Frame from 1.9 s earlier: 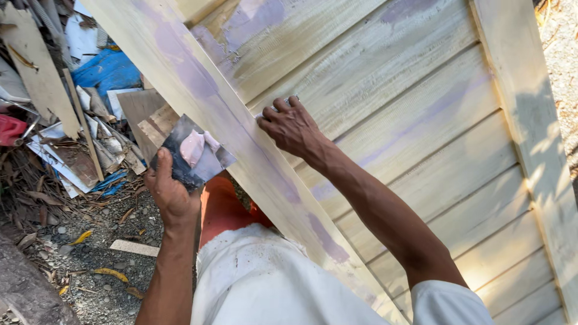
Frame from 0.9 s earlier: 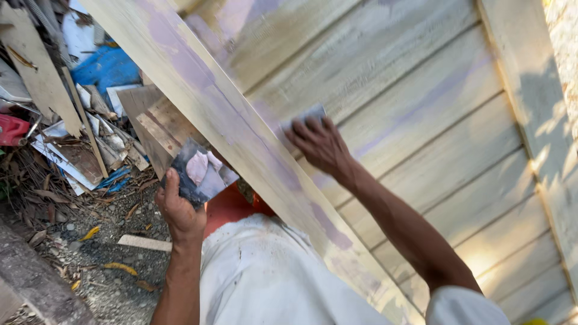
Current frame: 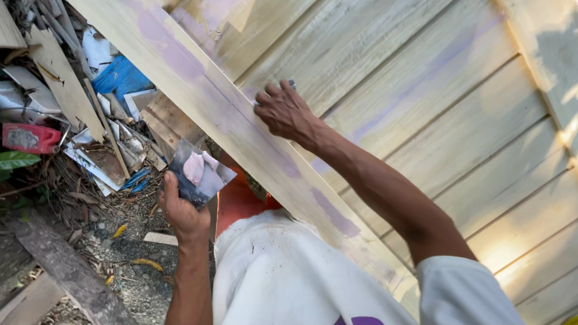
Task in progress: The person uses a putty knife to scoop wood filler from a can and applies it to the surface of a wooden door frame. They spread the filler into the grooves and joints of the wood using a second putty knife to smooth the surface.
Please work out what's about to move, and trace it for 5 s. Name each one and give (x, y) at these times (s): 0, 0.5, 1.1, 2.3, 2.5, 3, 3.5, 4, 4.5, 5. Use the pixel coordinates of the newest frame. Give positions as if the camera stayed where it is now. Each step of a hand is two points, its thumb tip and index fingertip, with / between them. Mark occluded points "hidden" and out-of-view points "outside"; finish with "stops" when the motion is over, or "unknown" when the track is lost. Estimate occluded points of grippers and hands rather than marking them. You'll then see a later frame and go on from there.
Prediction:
wide metal scraper with pink filler: (201, 174) (202, 187) (214, 177) (263, 141) (254, 151) (236, 163) (239, 162) (239, 161) (249, 156) (253, 161)
small metal putty scraper: (278, 91) (309, 136) (302, 136) (329, 153) (315, 150) (316, 145) (317, 143) (313, 142) (335, 159) (339, 169)
left hand: (165, 178)/(185, 164) (169, 185)/(187, 170) (188, 175)/(200, 162) (239, 138)/(257, 147) (227, 149)/(244, 149) (218, 167)/(216, 160) (220, 166)/(217, 158) (219, 158)/(224, 152) (238, 157)/(231, 144) (245, 163)/(234, 154)
right hand: (269, 119)/(267, 114) (308, 160)/(293, 148) (301, 155)/(287, 146) (325, 175)/(312, 162) (311, 173)/(303, 159) (314, 167)/(300, 154) (312, 166)/(300, 153) (311, 165)/(300, 150) (323, 182)/(318, 169) (329, 193)/(323, 178)

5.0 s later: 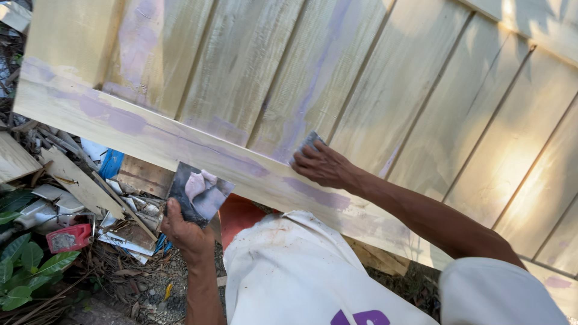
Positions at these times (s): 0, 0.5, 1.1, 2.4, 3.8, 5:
wide metal scraper with pink filler: (199, 194) (211, 204) (298, 256) outside outside outside
small metal putty scraper: (306, 147) (329, 163) (366, 241) (373, 210) (383, 207) (355, 179)
left hand: (197, 198)/(171, 200) (195, 203)/(196, 193) (275, 254)/(287, 244) outside outside outside
right hand: (310, 172)/(297, 163) (330, 183)/(316, 176) (370, 251)/(352, 247) (388, 219)/(368, 223) (390, 223)/(379, 221) (358, 190)/(358, 186)

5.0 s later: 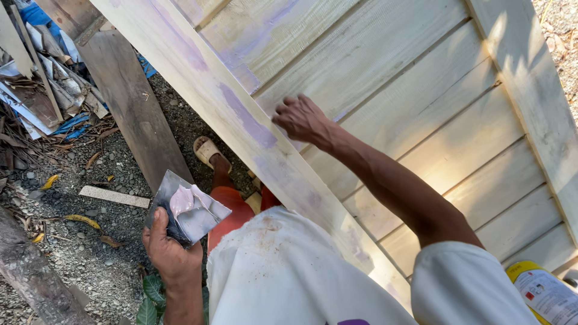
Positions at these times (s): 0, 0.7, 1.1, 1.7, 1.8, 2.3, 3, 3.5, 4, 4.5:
wide metal scraper with pink filler: (187, 209) (288, 198) (284, 253) (263, 284) (261, 271) (231, 286) (245, 308) (244, 299) (244, 294) (247, 299)
small metal putty scraper: (287, 112) (319, 205) (355, 255) (308, 286) (306, 297) (310, 174) (333, 198) (310, 166) (341, 205) (314, 163)
left hand: (179, 217)/(166, 207) (269, 189)/(280, 184) (271, 246)/(279, 253) (253, 286)/(259, 286) (241, 266)/(253, 271) (216, 289)/(223, 282) (238, 310)/(231, 302) (239, 304)/(229, 297) (227, 293)/(235, 287) (242, 304)/(235, 297)
right hand: (284, 124)/(287, 121) (328, 220)/(318, 211) (368, 277)/(345, 275) (319, 314)/(296, 309) (320, 314)/(295, 308) (318, 183)/(303, 177) (334, 219)/(320, 208) (308, 179)/(297, 175) (342, 224)/(330, 213) (315, 175)/(304, 171)

